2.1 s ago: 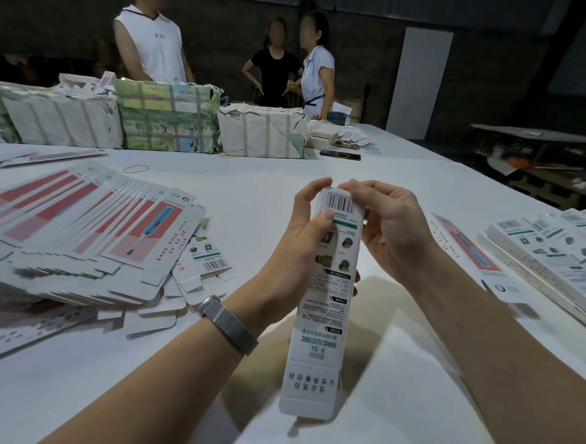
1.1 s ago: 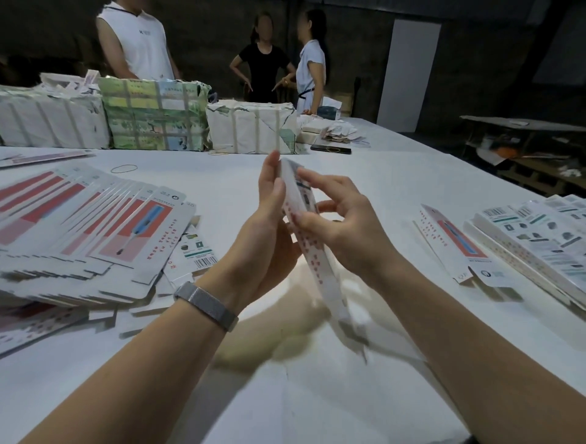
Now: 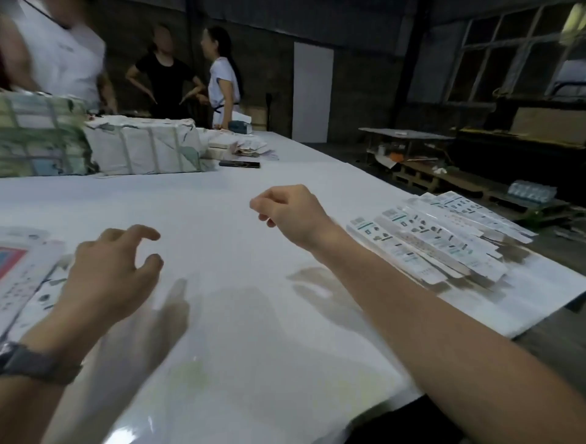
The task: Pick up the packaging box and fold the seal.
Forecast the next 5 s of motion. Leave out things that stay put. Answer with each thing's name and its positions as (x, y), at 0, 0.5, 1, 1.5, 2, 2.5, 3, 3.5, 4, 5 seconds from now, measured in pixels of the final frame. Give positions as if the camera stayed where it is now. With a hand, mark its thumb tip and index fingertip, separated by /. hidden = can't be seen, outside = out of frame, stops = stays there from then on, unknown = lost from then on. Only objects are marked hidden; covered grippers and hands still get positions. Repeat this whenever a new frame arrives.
white toothbrush packaging box: hidden outside (90, 208) (127, 295) (128, 310) (136, 318) (140, 321) (128, 318) (140, 320) (155, 332)
left hand: (157, 252)/(165, 236) (87, 281)/(87, 250) (121, 207)/(98, 151) (176, 243)/(187, 203) (167, 214)/(199, 205) (184, 230)/(226, 252) (203, 226)/(195, 194) (178, 229)/(185, 205) (184, 228)/(189, 206) (198, 234)/(202, 210)
right hand: (252, 200)/(251, 213) (184, 254)/(172, 261) (201, 218)/(192, 210) (192, 236)/(192, 199) (199, 222)/(198, 188) (208, 214)/(224, 211) (213, 206)/(235, 199) (203, 216)/(205, 181) (209, 215)/(206, 203) (217, 212)/(211, 199)

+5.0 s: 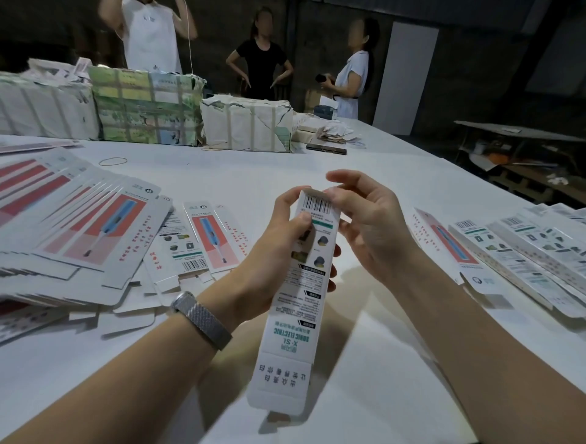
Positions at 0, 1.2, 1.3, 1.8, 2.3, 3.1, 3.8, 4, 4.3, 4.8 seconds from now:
white toothbrush packaging box: (298, 298) (311, 301) (311, 299) (299, 291) (314, 258) (568, 260) (512, 243) stops
white toothbrush packaging box: (214, 239) (214, 239) (214, 239) (214, 239) (214, 239) (214, 239) (204, 227) (207, 235) (230, 237) (257, 202)
left hand: (308, 211)/(314, 188) (322, 215)/(319, 176) (319, 213)/(319, 178) (305, 204)/(311, 180) (287, 180)/(288, 150) (289, 203)/(307, 199) (239, 242)/(227, 225) (264, 244)/(224, 230) (266, 257)/(249, 226) (255, 223)/(266, 168)
right hand: (327, 192)/(325, 178) (337, 193)/(326, 200) (337, 190)/(326, 196) (341, 171)/(310, 185) (325, 173)/(307, 163) (507, 237)/(506, 232) (262, 215)/(255, 224) (277, 226)/(267, 231) (284, 220)/(274, 226) (303, 203)/(293, 203)

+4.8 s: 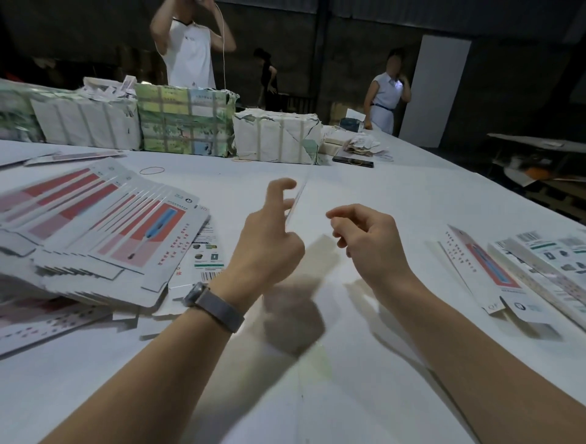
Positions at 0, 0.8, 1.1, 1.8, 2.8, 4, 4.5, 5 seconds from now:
white toothbrush packaging box: (289, 215) (308, 266) (314, 280) (311, 303) (328, 300) (325, 317) (329, 318) (329, 324)
left hand: (285, 235)/(298, 181) (307, 203)/(346, 214) (325, 211)/(353, 215) (402, 230)/(365, 240) (323, 211)/(328, 200) (339, 221)/(346, 218) (342, 223)/(345, 216) (353, 233)/(349, 197)
right hand: (334, 217)/(324, 217) (327, 220)/(338, 179) (343, 204)/(347, 185) (348, 213)/(369, 209) (349, 204)/(348, 181) (367, 199)/(355, 201) (344, 212)/(338, 213) (352, 206)/(356, 222)

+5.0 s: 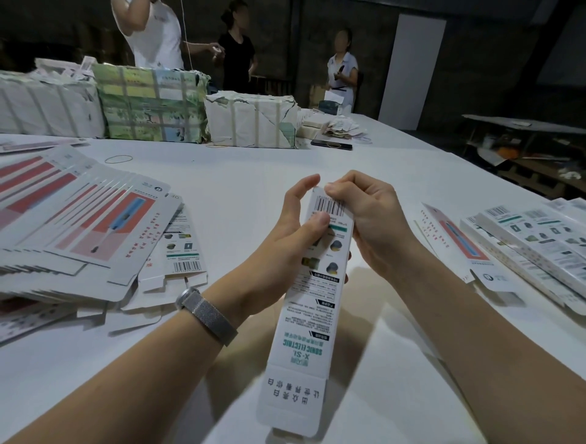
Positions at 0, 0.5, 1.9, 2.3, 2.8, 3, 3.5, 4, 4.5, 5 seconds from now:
white toothbrush packaging box: (309, 307) (306, 302) (503, 264) (532, 264) stops
white toothbrush packaging box: (115, 227) (115, 227) (115, 227) (115, 227) (115, 227) (145, 229) (186, 229) (262, 213) (275, 251) (288, 274)
left hand: (327, 214)/(322, 177) (315, 204)/(319, 191) (283, 184)/(298, 176) (286, 207)/(302, 212) (234, 235)/(223, 220) (240, 231)/(233, 218) (223, 241)/(228, 214) (270, 192)/(265, 147) (272, 179)/(318, 198) (296, 189)/(338, 211)
right hand: (326, 187)/(331, 203) (333, 168)/(315, 193) (480, 239)/(487, 219) (477, 206)/(480, 208) (283, 195)/(271, 207) (282, 205)/(269, 220) (297, 202)/(284, 218) (311, 187)/(308, 179) (301, 204)/(318, 154) (318, 182)/(320, 170)

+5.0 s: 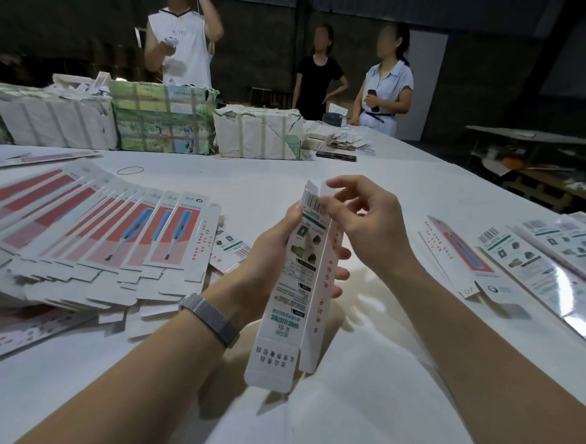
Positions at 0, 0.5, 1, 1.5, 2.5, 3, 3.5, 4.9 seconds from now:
white toothbrush packaging box: (298, 286) (307, 296) (308, 291) (307, 292) (316, 304) (318, 308) (311, 302) (579, 293)
left hand: (303, 203)/(343, 224) (319, 216)/(326, 197) (307, 210)/(317, 191) (303, 213)/(311, 200) (319, 217)/(322, 200) (327, 221)/(326, 186) (315, 212)/(321, 195) (322, 234)/(330, 238)
right hand: (324, 196)/(326, 184) (335, 198)/(358, 194) (332, 191)/(351, 166) (332, 209)/(331, 192) (325, 208)/(316, 209) (338, 197)/(326, 206) (343, 178)/(314, 199) (514, 254)/(512, 243)

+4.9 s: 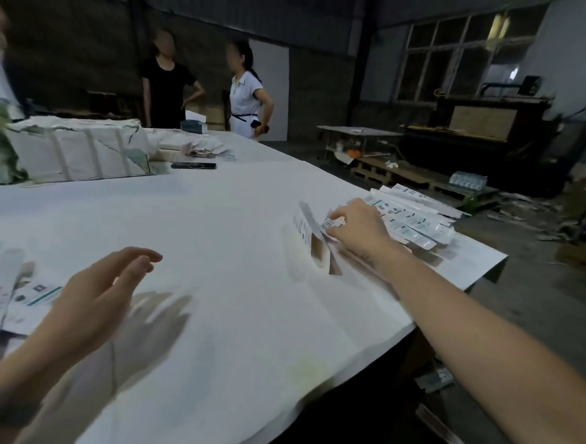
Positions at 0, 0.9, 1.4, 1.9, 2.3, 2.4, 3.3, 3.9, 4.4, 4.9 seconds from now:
white toothbrush packaging box: (362, 247) (312, 243) stops
white toothbrush packaging box: hidden outside (10, 293) (84, 259) (67, 300) (64, 303) (66, 328) (87, 320) (82, 324) (84, 328)
left hand: (143, 255)/(161, 255) (87, 287)/(77, 268) (66, 300)/(81, 264) (102, 247)/(74, 197) (91, 230)/(129, 220) (71, 220)/(133, 222) (112, 233)/(166, 254) (118, 229)/(114, 197) (113, 234)/(124, 209) (116, 234)/(126, 215)
right hand: (329, 229)/(328, 220) (130, 256)/(115, 264) (142, 241)/(125, 249) (151, 216)/(156, 199) (112, 250)/(130, 200) (112, 251)/(131, 187) (139, 222)/(147, 211) (148, 211)/(164, 185) (151, 218)/(146, 199) (147, 223)/(169, 165)

